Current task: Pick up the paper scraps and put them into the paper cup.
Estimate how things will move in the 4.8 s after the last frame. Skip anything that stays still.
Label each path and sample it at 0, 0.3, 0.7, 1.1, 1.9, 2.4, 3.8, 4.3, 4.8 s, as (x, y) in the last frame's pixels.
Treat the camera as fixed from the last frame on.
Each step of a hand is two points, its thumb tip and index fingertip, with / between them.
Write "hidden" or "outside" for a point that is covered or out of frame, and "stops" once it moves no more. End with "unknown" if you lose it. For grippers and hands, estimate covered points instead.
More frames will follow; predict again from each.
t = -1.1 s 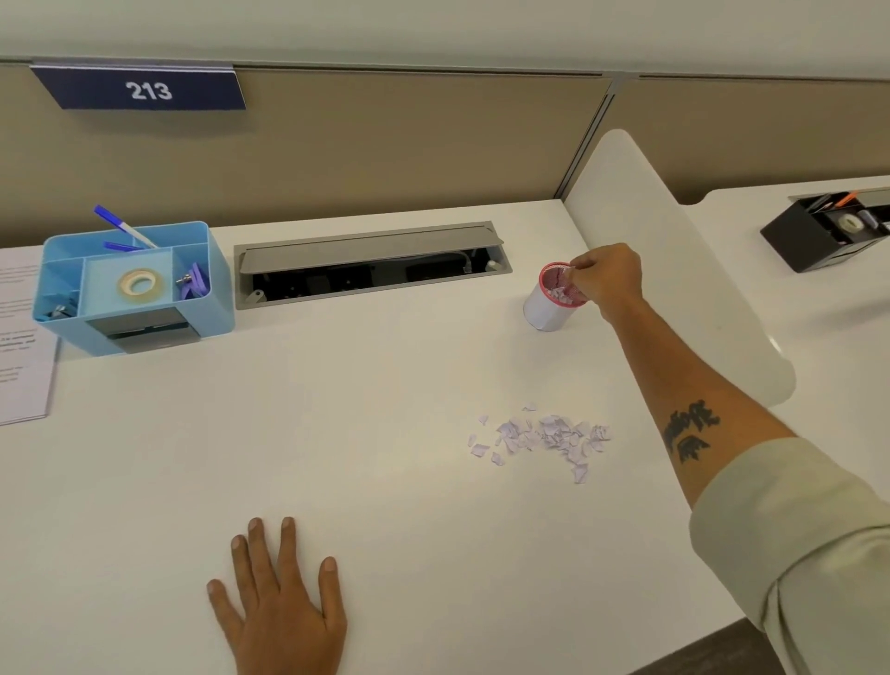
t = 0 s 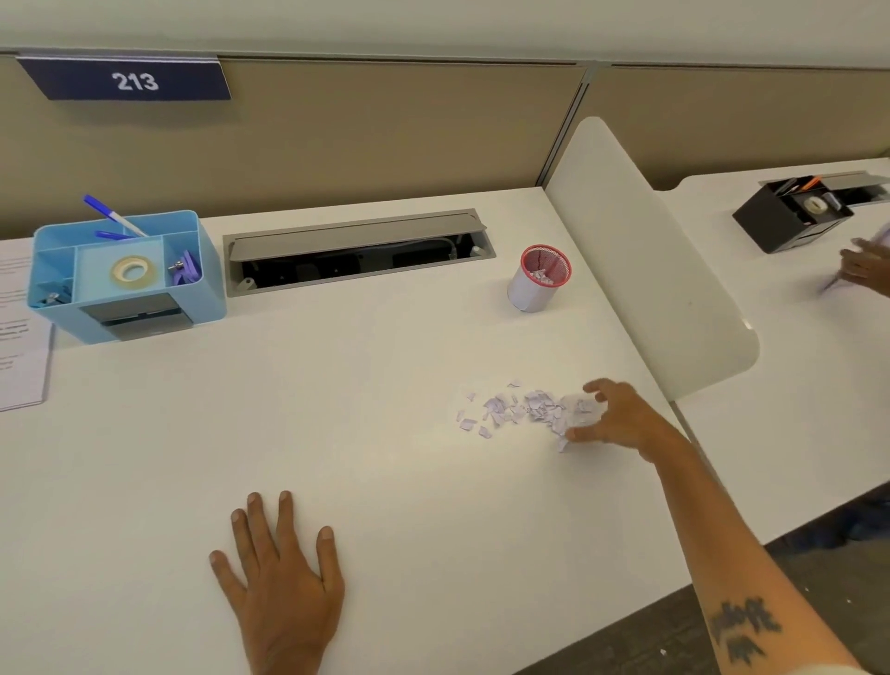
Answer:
large bunch of paper scraps: (545, 409) (542, 411) (523, 398) (509, 394) (523, 396) (561, 343) (542, 268) stops
right hand: (566, 442)/(583, 397) (551, 456)/(567, 412) (525, 424)/(541, 383) (504, 404)/(516, 374) (525, 389)/(542, 416) (556, 346)/(552, 347) (561, 275)/(557, 266) (539, 439)/(548, 425) (453, 437)/(486, 408)

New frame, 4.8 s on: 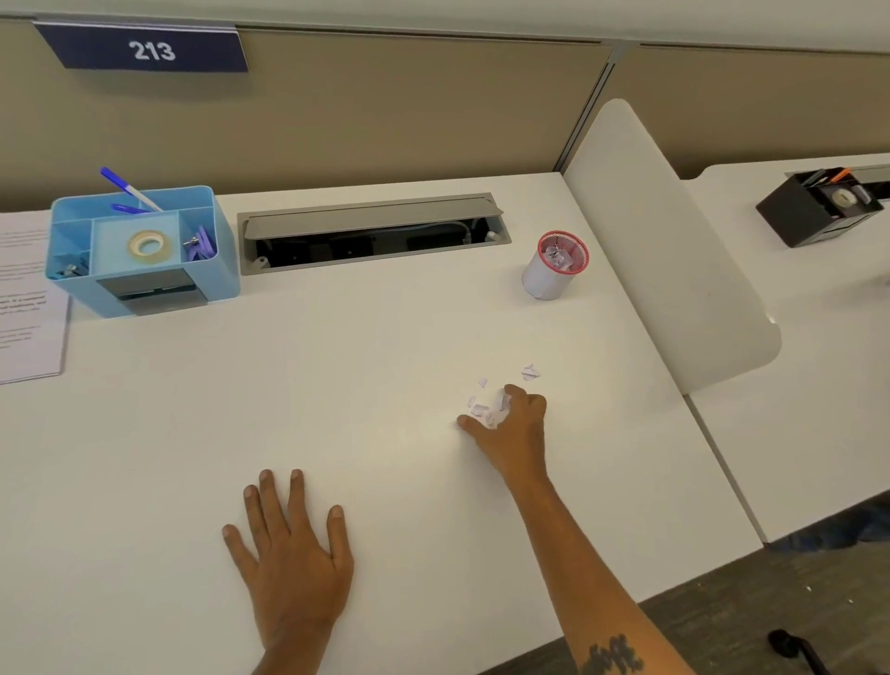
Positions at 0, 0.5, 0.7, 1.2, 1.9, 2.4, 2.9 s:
small bunch of paper scraps: (488, 408) (519, 380) (510, 383) (491, 372) hidden hidden (545, 330)
right hand: (464, 422)/(498, 394) (508, 386)/(532, 360) (504, 400)/(519, 359) (515, 398)/(491, 384) (504, 395)/(490, 392) (522, 392)/(510, 393) (542, 335)/(541, 332)

